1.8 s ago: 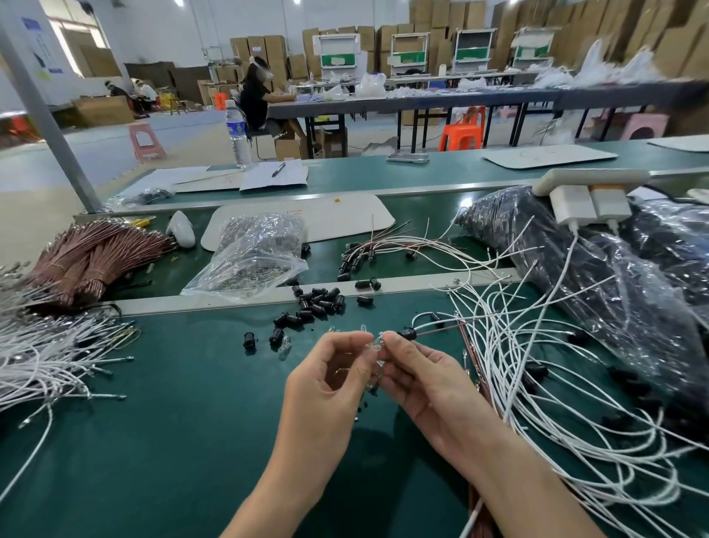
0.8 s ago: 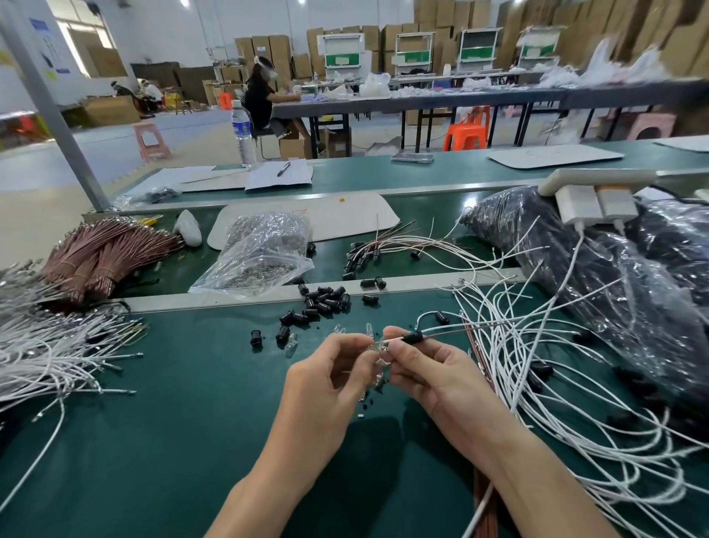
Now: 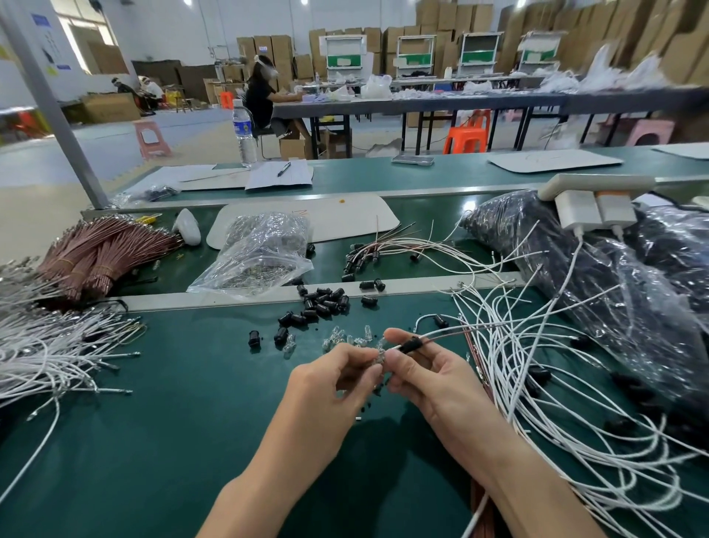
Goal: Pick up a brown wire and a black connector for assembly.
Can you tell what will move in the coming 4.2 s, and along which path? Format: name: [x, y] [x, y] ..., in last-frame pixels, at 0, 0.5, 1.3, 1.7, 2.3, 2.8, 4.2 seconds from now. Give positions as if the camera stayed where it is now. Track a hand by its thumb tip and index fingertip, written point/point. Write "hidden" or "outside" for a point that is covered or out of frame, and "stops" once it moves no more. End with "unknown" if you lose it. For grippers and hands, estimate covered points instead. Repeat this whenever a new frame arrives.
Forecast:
black socket with white and brown leads: [432, 336] [439, 331] [426, 341] [432, 346] [376, 326] [332, 185] hidden
left hand: [376, 373]/[383, 362] [375, 361]/[378, 350] [377, 362]/[379, 350] [375, 352]/[373, 359] [305, 316]/[315, 322] [247, 223]/[254, 227] [217, 314]/[223, 310]
right hand: [388, 359]/[379, 336] [410, 328]/[383, 336] [391, 341]/[382, 331] [390, 343]/[374, 340] [429, 321]/[413, 321] [456, 126]/[430, 149] [385, 292]/[368, 285]

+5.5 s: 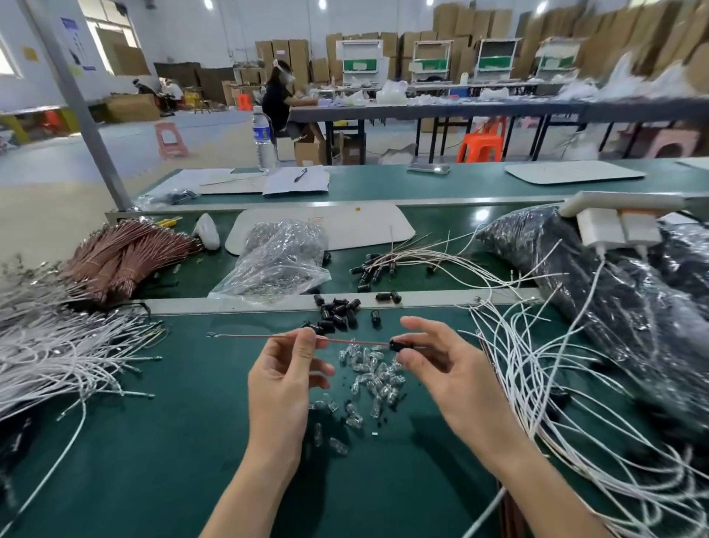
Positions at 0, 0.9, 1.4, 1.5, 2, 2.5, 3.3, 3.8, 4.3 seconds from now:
brown wire: [321, 339] [346, 344] [361, 343] [362, 344] [383, 342] [440, 346] outside [707, 393] [583, 339]
black connector: [397, 346] [403, 346] [412, 340] [412, 341] [406, 344] [388, 360] [584, 334] [567, 330] [487, 339]
left hand: [309, 332]/[315, 339] [333, 347]/[337, 342] [347, 346]/[349, 346] [349, 344]/[355, 349] [340, 344]/[346, 342] [377, 365]/[380, 356] [485, 322]/[491, 327] [374, 74]/[382, 82] [210, 369]/[182, 367]
right hand: [401, 356]/[401, 322] [416, 340]/[393, 335] [423, 330]/[391, 330] [423, 328]/[391, 329] [415, 335]/[384, 334] [400, 340]/[369, 345] [617, 338]/[586, 318] [600, 330]/[564, 317] [507, 325]/[489, 328]

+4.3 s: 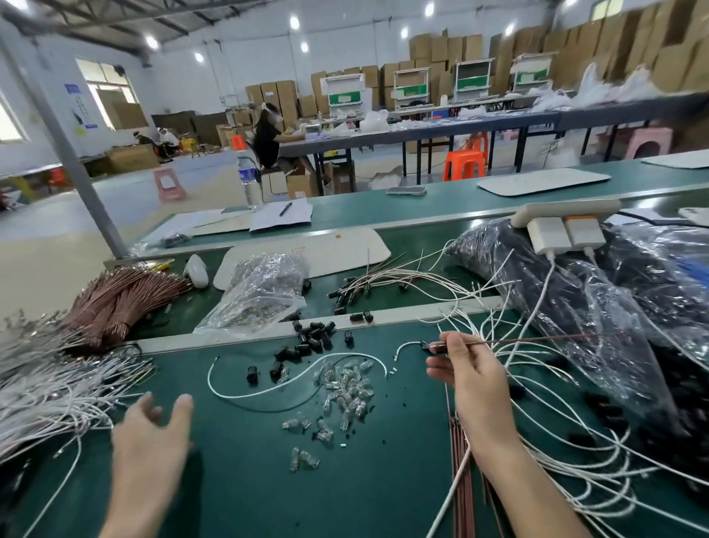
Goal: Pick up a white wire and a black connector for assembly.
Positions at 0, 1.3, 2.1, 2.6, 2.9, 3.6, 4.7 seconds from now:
brown wire: [518, 341] [430, 332] [419, 352] [448, 346] [447, 345] [425, 339] [407, 355]
black connector: [438, 348] [394, 383] [390, 384] [415, 358] [406, 356] [398, 368] [381, 374]
white wire: [302, 373] [271, 426] [260, 395] [260, 392] [268, 386] stops
left hand: [189, 400]/[165, 401] [352, 348]/[350, 345] [352, 377]/[354, 376] [352, 384]/[352, 390] [357, 385]/[356, 389] [368, 398]/[366, 397] [363, 397]/[359, 394]
right hand: [453, 334]/[439, 338] [391, 356]/[372, 361] [385, 365]/[377, 376] [420, 345]/[407, 351] [411, 356]/[397, 343] [402, 343]/[385, 351] [383, 358]/[364, 371]

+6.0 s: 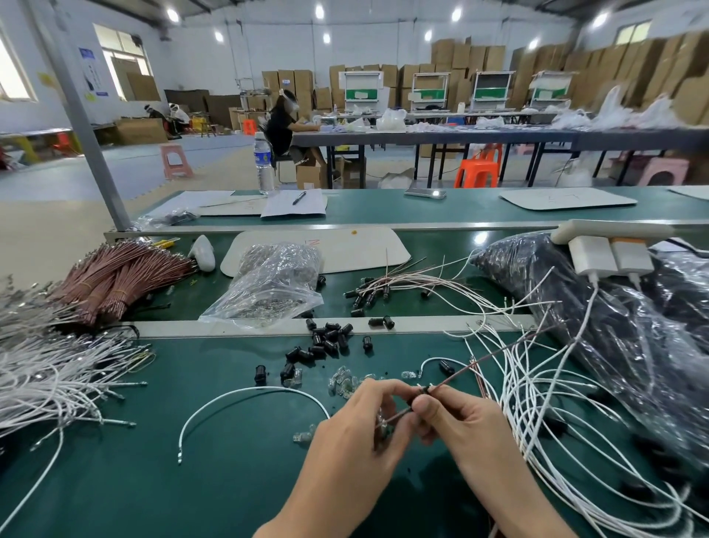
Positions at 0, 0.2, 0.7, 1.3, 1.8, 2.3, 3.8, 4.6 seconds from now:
brown wire: [460, 372] [455, 378] [457, 389] [452, 398] [452, 396] [441, 387] [468, 371] [454, 369]
black connector: [419, 400] [413, 397] [407, 401] [406, 412] [413, 417] [404, 400] [422, 390] [424, 404]
left hand: [425, 424]/[420, 397] [416, 417]/[412, 394] [404, 418]/[404, 399] [399, 427]/[400, 406] [404, 427]/[406, 420] [405, 415]/[402, 394] [405, 403]/[402, 413] [400, 401]/[398, 404]
right hand: [411, 399]/[403, 407] [424, 389]/[404, 382] [423, 399]/[408, 393] [415, 407]/[407, 417] [419, 410]/[413, 422] [414, 404]/[392, 389] [427, 389]/[405, 366] [424, 391]/[411, 386]

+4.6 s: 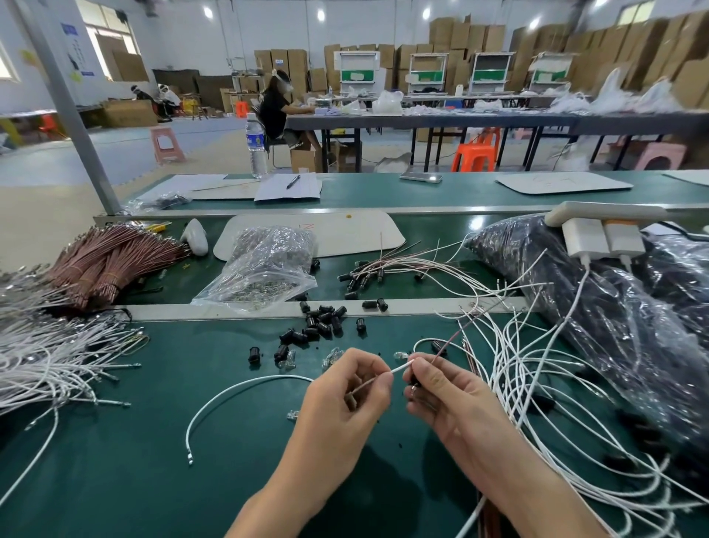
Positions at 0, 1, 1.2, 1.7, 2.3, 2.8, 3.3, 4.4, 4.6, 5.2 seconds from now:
brown wire: [445, 347] [448, 351] [455, 350] [457, 342] [442, 334] [442, 339] [441, 339] [462, 339] [447, 344] [446, 355]
black connector: [415, 380] [417, 386] [426, 377] [428, 368] [417, 369] [408, 370] [408, 371] [429, 359] [410, 371] [405, 374]
white wire: [286, 376] [281, 369] [283, 368] [288, 370] [284, 369] [272, 388] [271, 387] [288, 380] [288, 379] [287, 385]
left hand: [392, 378]/[390, 382] [389, 383]/[387, 386] [387, 384]/[385, 387] [399, 391]/[395, 392] [397, 388]/[392, 388] [392, 391]/[375, 399] [394, 389]/[385, 392] [397, 390]/[390, 383] [395, 391]/[389, 390] [393, 388]/[392, 383]
right hand: [415, 368]/[403, 364] [413, 376]/[402, 370] [424, 364]/[412, 354] [432, 360]/[408, 346] [421, 369]/[402, 349] [412, 375]/[399, 347] [414, 375]/[397, 352] [424, 370]/[410, 347] [409, 381]/[395, 358] [421, 358]/[393, 355]

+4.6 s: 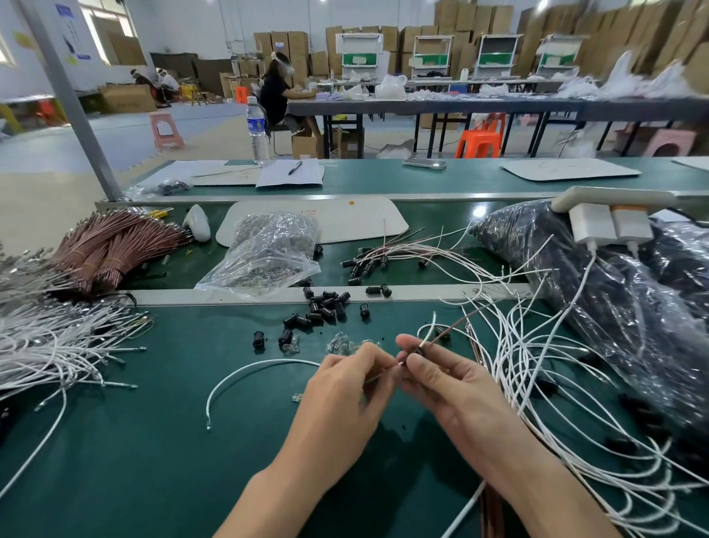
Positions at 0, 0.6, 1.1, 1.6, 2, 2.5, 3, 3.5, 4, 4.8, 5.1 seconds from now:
brown wire: [452, 327] [450, 338] [450, 337] [458, 336] [447, 348] [440, 319] [474, 325] [475, 320] [479, 315] [486, 305] [486, 310]
black connector: [414, 354] [409, 356] [430, 345] [435, 349] [403, 363] [356, 333] [426, 339] [417, 349] [436, 337] [428, 343] [442, 336]
white wire: [294, 361] [293, 367] [298, 367] [301, 378] [312, 370] [429, 317] [480, 324] [483, 318] [496, 324] stops
left hand: [399, 373]/[393, 372] [398, 370]/[397, 365] [398, 373]/[392, 370] [398, 380]/[390, 383] [404, 377]/[402, 357] [351, 344]/[356, 325] [400, 369]/[395, 333] [394, 358]/[402, 354] [386, 366]/[396, 355] [395, 364]/[400, 366] [394, 363]/[411, 353]
right hand: [414, 363]/[399, 340] [426, 341]/[398, 338] [438, 333]/[412, 332] [469, 324]/[455, 317] [467, 324]/[451, 323] [616, 316]/[599, 310] [441, 327]/[422, 324] [431, 336]/[416, 331] [426, 348]/[430, 315] [409, 357]/[418, 314] [413, 351]/[415, 323]

